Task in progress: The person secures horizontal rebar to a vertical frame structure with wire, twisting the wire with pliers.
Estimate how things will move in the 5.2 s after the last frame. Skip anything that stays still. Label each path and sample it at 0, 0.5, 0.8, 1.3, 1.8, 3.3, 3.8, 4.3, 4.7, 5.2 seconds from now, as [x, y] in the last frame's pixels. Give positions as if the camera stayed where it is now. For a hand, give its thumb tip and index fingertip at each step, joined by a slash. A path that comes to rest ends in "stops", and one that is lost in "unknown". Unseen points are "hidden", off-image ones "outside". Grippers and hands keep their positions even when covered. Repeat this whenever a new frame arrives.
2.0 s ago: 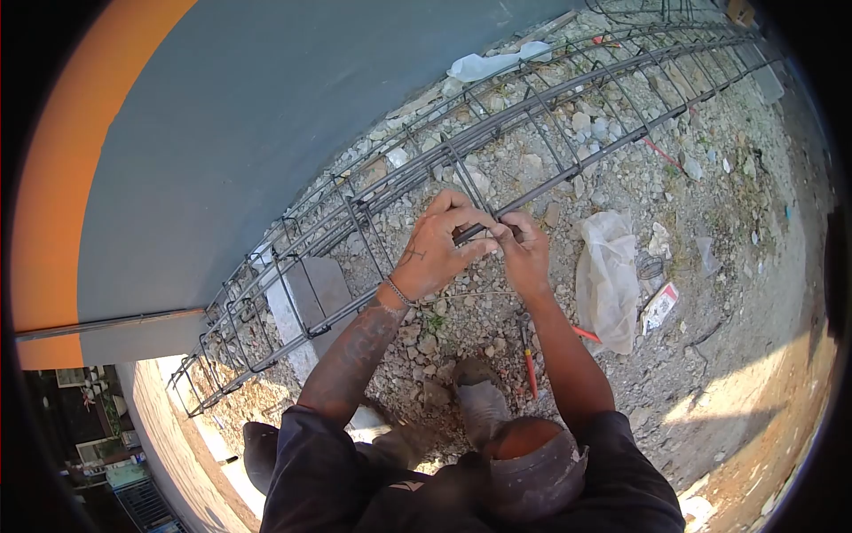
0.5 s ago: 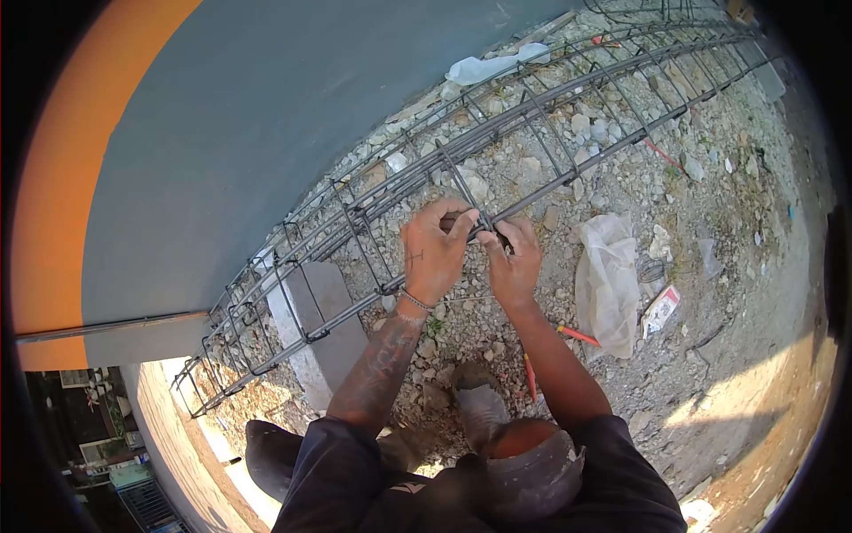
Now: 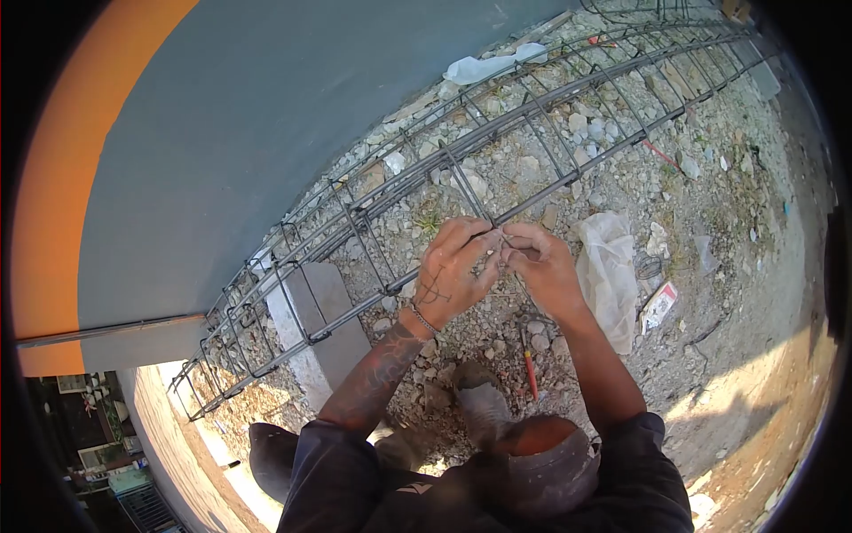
red-handled pliers: [531, 352] [531, 352] [531, 352] [531, 352] [540, 339] [533, 259] [554, 250] [540, 263] [508, 282] [557, 242]
thin tie wire: [501, 243] [523, 205] [496, 233] [503, 232] [467, 265] [559, 318] [569, 319] [537, 329] hidden hidden
left hand: [495, 255]/[495, 233] [504, 224]/[493, 215] [501, 211]/[492, 219] [494, 251]/[498, 237] [447, 261]/[449, 247] [561, 215]/[589, 232] [574, 214]/[602, 233] [554, 200]/[579, 247] [520, 204]/[551, 228] [548, 182]/[582, 200]
right hand: [508, 251]/[507, 235] [555, 184]/[548, 168] [497, 249]/[504, 233] [515, 228]/[510, 214] [554, 337]/[558, 324] [575, 271]/[593, 257] [618, 304]/[626, 285] [598, 323]/[614, 300] [557, 333]/[569, 325] [625, 264]/[639, 238]

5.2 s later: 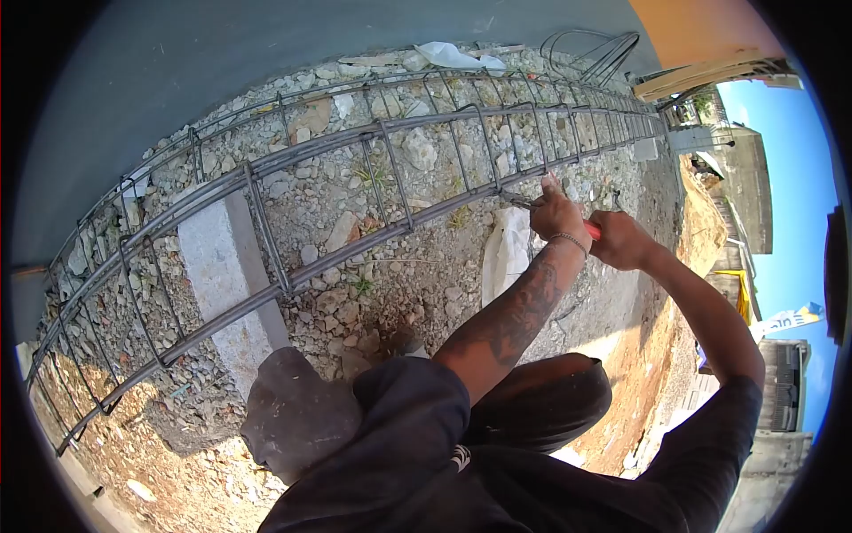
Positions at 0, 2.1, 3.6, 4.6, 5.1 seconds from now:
red-handled pliers: [562, 219] [531, 255] [510, 291] [490, 282] [490, 282]
thin tie wire: hidden hidden [495, 228] [534, 171] [536, 150]
left hand: [540, 176]/[559, 196] [534, 221]/[539, 236] [485, 227]/[498, 216] [474, 153]/[456, 168] [545, 133]/[502, 147]
right hand: [589, 242]/[596, 229] [537, 299]/[551, 300] [544, 317]/[531, 304] [551, 172]/[531, 177] [545, 149]/[529, 151]

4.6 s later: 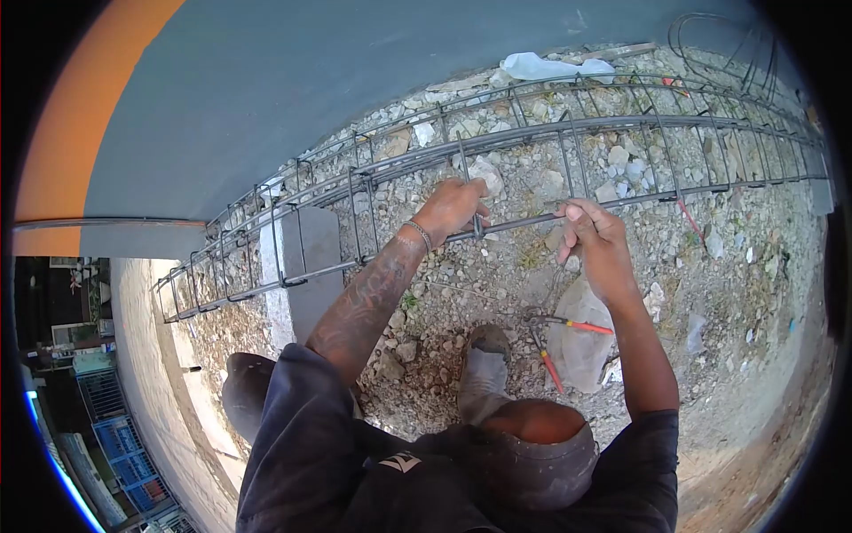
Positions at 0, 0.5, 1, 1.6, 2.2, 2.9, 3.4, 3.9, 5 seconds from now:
thin tie wire: [549, 207] [535, 176] [458, 117] [512, 137] [481, 150] [462, 140] [460, 141] [459, 141] [473, 141]
left hand: [483, 184]/[482, 200] [501, 152]/[462, 178] [442, 94]/[416, 120] [457, 100]/[451, 116] [479, 149]/[460, 158] [458, 127]/[460, 126] [454, 137]/[454, 139] [459, 158]/[448, 144] [467, 139]/[469, 152]
right hand: [571, 207]/[554, 214] [540, 173]/[533, 178] [496, 138]/[488, 123] [543, 190]/[537, 187] [481, 160]/[477, 164] [463, 148]/[467, 162] [464, 146]/[460, 161] [463, 141]/[467, 167] [480, 139]/[494, 159]

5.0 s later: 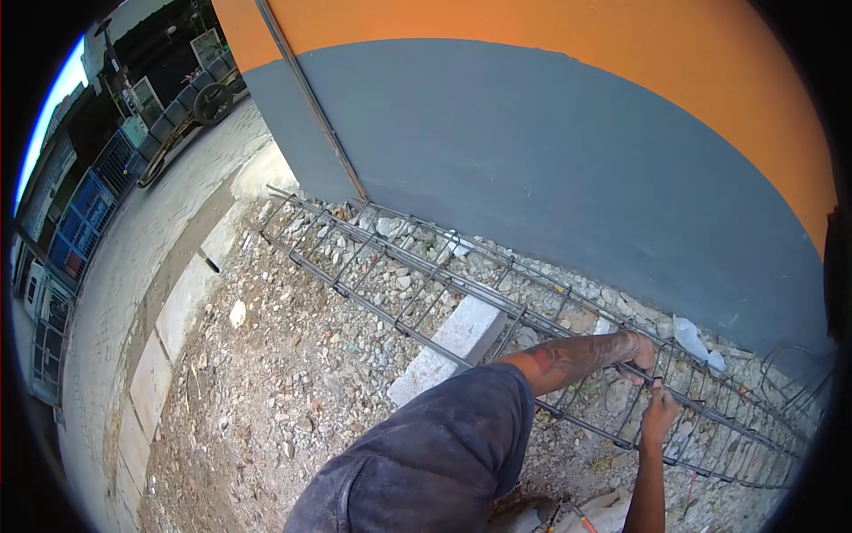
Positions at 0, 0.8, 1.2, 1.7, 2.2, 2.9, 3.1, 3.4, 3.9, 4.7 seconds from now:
left hand: [647, 375]/[641, 383] [647, 376]/[643, 367] [651, 372]/[645, 360] [657, 374]/[641, 382] [655, 376]/[641, 381] [661, 372]/[647, 374] [658, 372]/[646, 372] [652, 375]/[645, 377] [655, 371]/[647, 372] [665, 373]/[661, 371]
right hand: [657, 384]/[650, 399] [672, 370]/[655, 395] [667, 370]/[652, 393] [663, 371]/[648, 391] [662, 375]/[645, 395] [654, 383]/[649, 396] [653, 386]/[647, 399] [651, 385]/[645, 401] [664, 373]/[645, 389] [659, 407]/[650, 416]

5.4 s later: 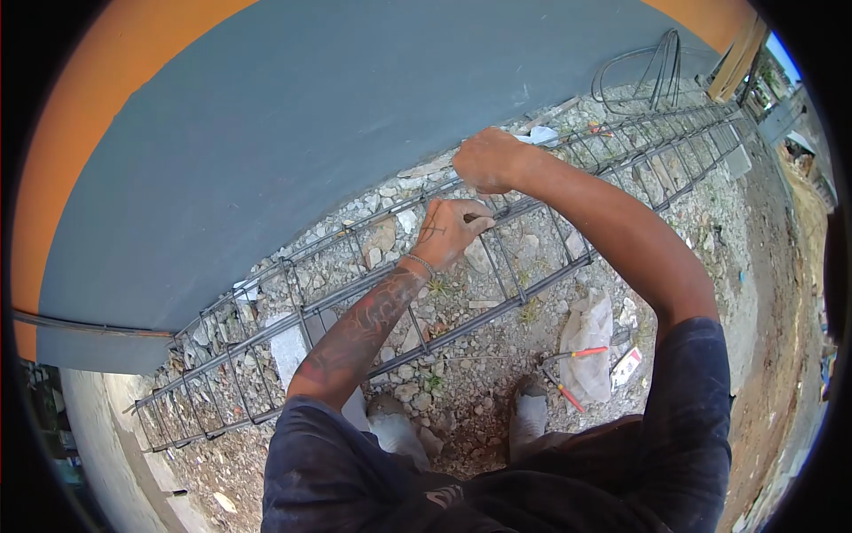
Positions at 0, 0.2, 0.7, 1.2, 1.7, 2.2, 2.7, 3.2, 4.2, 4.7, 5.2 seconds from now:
red-handled pliers: [567, 369] [567, 369] [567, 369] [567, 369] [567, 369] [567, 369] [567, 369] [569, 376] [508, 175] [500, 153] [503, 167]
thin tie wire: [482, 197] [478, 195] [463, 186] [481, 210] [482, 217] [445, 210] hidden hidden hidden hidden hidden
left hand: [487, 222]/[485, 219] [491, 223]/[487, 221] [481, 197]/[480, 210] [475, 193]/[480, 213] [472, 207]/[479, 222] [464, 227]/[459, 231] [421, 166]/[401, 154] [446, 113]/[420, 110] [519, 148]/[492, 149] [514, 142]/[515, 127] [509, 156]/[520, 141]
right hand: [487, 189]/[487, 177] [478, 185]/[475, 172] [436, 172]/[458, 169] [491, 225]/[497, 215] [500, 216]/[502, 199] [594, 312]/[599, 294] [588, 366]/[589, 357] [603, 373]/[609, 360] [595, 69]/[569, 96] [561, 100]/[545, 115] [539, 111]/[533, 131]

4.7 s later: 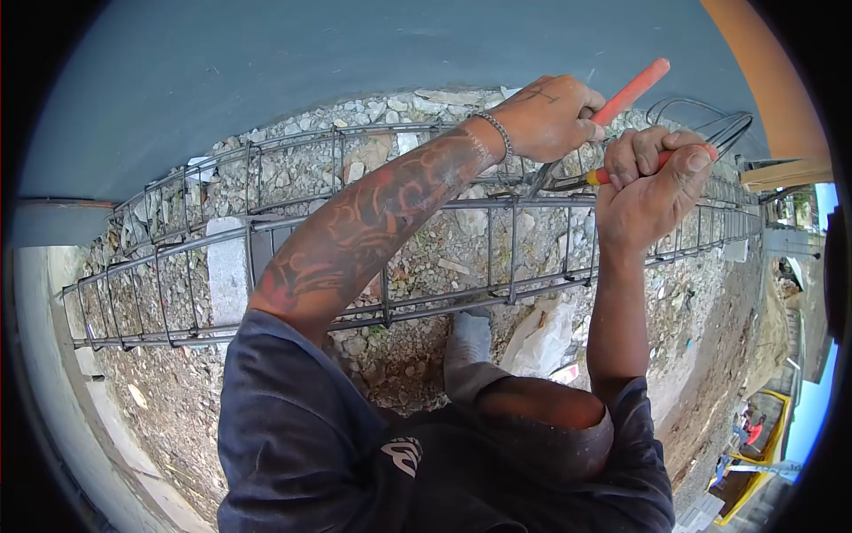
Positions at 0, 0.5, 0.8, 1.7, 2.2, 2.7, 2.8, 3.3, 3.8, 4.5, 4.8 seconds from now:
red-handled pliers: [591, 149] [587, 167] [583, 164] [571, 164] [579, 157] [586, 142] [593, 144] [586, 48] [555, 104] [579, 49] [507, 116]
left hand: [596, 137]/[600, 120] [583, 149]/[600, 139] [581, 145]/[588, 135] [582, 136]/[576, 125] [578, 146]/[581, 132] [589, 155]/[588, 150] [602, 169]/[597, 176] [586, 138]/[561, 131] [575, 117]/[559, 123] [581, 122]/[563, 109] [593, 211]/[610, 155]
right hand: [710, 161]/[669, 150] [681, 151]/[649, 157] [665, 144]/[640, 165] [669, 161]/[646, 187] [640, 98]/[643, 119] [666, 64]/[616, 58] [673, 72]/[614, 65] [628, 22]/[599, 37] [642, 31]/[565, 40] [569, 17]/[570, 30] [506, 32]/[508, 58]

